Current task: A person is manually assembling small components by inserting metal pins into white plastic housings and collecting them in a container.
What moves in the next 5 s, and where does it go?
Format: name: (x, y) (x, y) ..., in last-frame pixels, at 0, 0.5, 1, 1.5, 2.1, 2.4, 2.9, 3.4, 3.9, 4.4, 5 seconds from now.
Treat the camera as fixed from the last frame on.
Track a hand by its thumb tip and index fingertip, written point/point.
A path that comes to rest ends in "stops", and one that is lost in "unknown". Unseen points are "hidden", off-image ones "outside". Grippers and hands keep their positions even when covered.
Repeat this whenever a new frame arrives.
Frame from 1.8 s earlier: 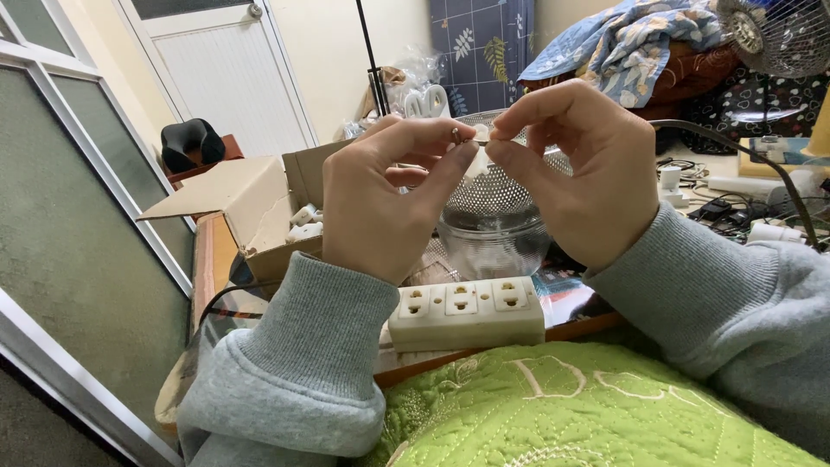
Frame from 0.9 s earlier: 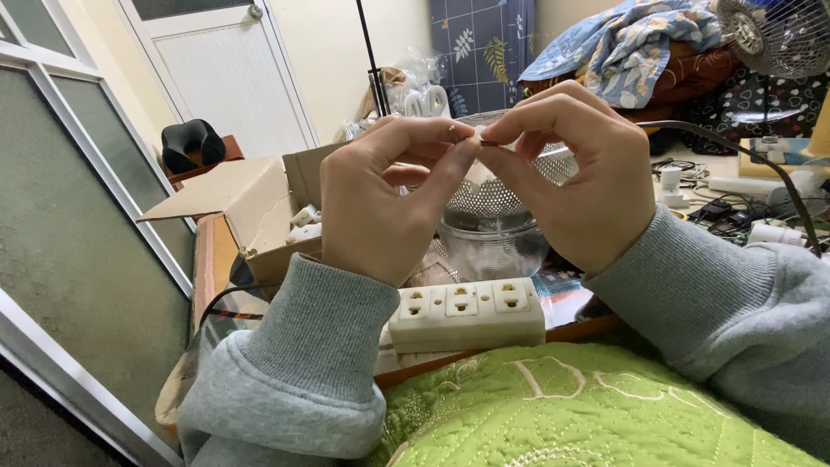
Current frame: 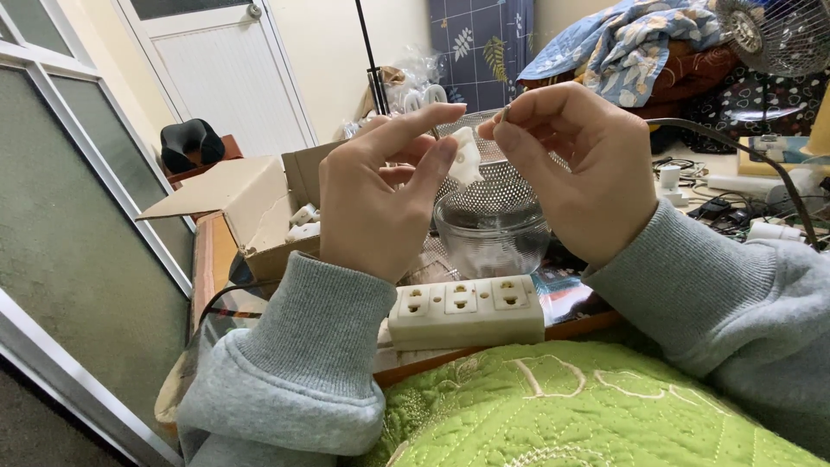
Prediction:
white plastic plug housing: (464, 156) (476, 163) (482, 166) (484, 169) stops
left hand: (453, 142)/(459, 104) (469, 147)/(472, 107) (477, 150)/(478, 111) (482, 154)/(481, 104) (482, 154)/(483, 106) (483, 155)/(484, 108) (481, 153)/(484, 109) (482, 154)/(484, 109) (479, 155)/(480, 106) (483, 150)/(485, 99) (481, 152)/(486, 103)
right hand: (496, 132)/(502, 120) (485, 144)/(489, 135) (486, 142)/(492, 127) (488, 144)/(490, 127) (487, 144)/(488, 132) (489, 144)/(486, 132) (488, 146)/(489, 133) (487, 147)/(487, 131) (488, 147)/(488, 131) (489, 143)/(489, 128) (491, 145)/(495, 119)

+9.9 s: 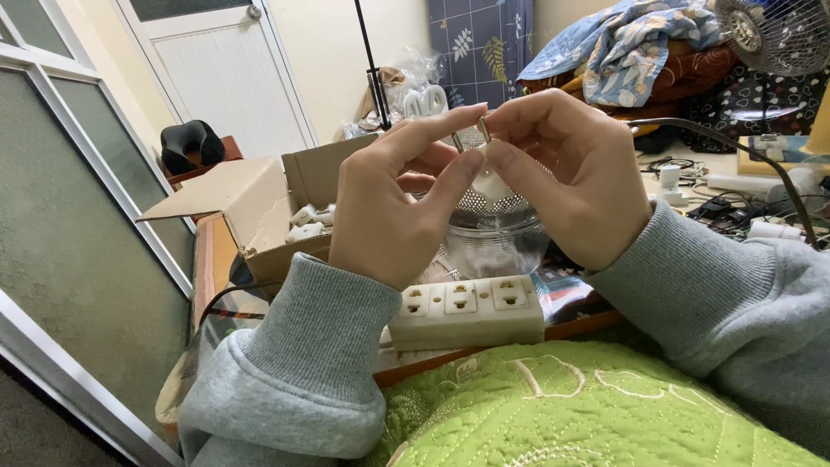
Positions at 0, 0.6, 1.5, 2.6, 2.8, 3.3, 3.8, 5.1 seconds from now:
left hand: (481, 153)/(483, 108) (480, 152)/(482, 106) (477, 155)/(477, 114) (478, 155)/(477, 116) (479, 155)/(478, 116) (479, 155)/(478, 116) (476, 156)/(477, 127) (478, 143)/(471, 155)
right hand: (489, 147)/(486, 125) (488, 150)/(487, 124) (485, 149)/(489, 124) (487, 148)/(488, 126) (487, 150)/(487, 125) (488, 149)/(488, 124) (484, 152)/(497, 130) (474, 155)/(485, 141)

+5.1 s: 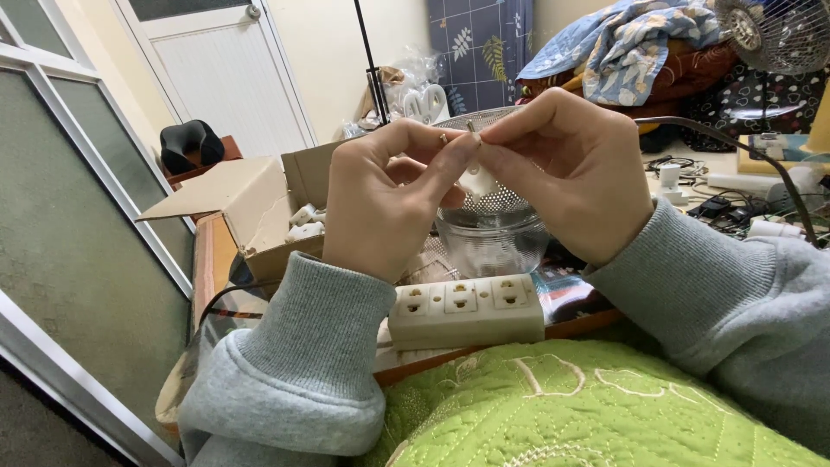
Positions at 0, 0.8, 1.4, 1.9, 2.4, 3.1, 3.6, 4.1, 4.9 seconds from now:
white plastic plug housing: (476, 173) (475, 169) (452, 157) (415, 163) (416, 161) (414, 160) (424, 160) (427, 161) (423, 153)
metal plug pin: (472, 131) (463, 125) (427, 120) (385, 135) (384, 133) (405, 136) (414, 131) (413, 130) hidden
white plastic plug cover: hidden hidden hidden hidden hidden (492, 147) (442, 148) (443, 158) (433, 148)
left hand: (478, 142)/(471, 154) (473, 140)/(468, 147) (453, 135)/(452, 134) (404, 144)/(407, 154) (402, 140)/(405, 152) (398, 143)/(404, 154) (413, 140)/(420, 151) (415, 142)/(425, 147) (395, 140)/(427, 141)
right hand: (474, 155)/(485, 140) (490, 144)/(481, 132) (462, 129)/(452, 121) (499, 236)/(483, 236) (510, 277)/(509, 251) (482, 176)/(485, 171) (445, 157)/(430, 136) (426, 172)/(428, 147) (419, 162)/(415, 131)

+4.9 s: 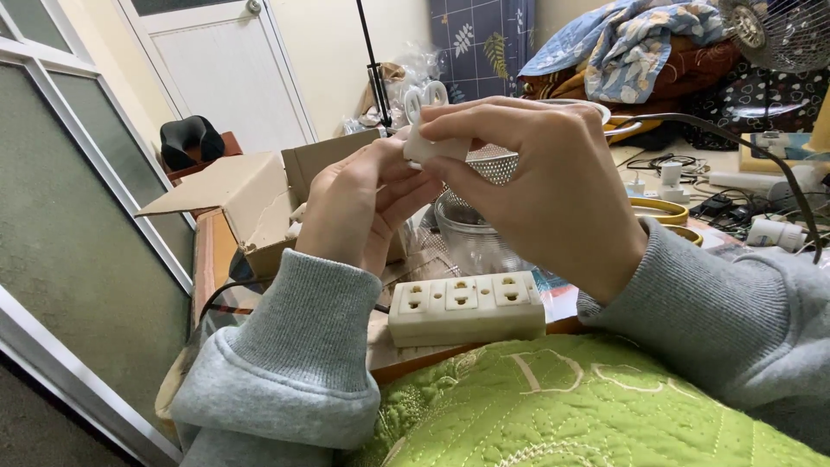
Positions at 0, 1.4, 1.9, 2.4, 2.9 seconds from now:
white plastic plug cover: (436, 145) (420, 139) (413, 143) (412, 145) (418, 149)
left hand: (398, 137)/(429, 138) (408, 137)/(412, 130) (400, 140)/(408, 134) stops
right hand: (422, 160)/(419, 128) (463, 118)/(456, 98) (435, 266)/(559, 269) (465, 271)/(536, 260) (468, 280)/(531, 266)

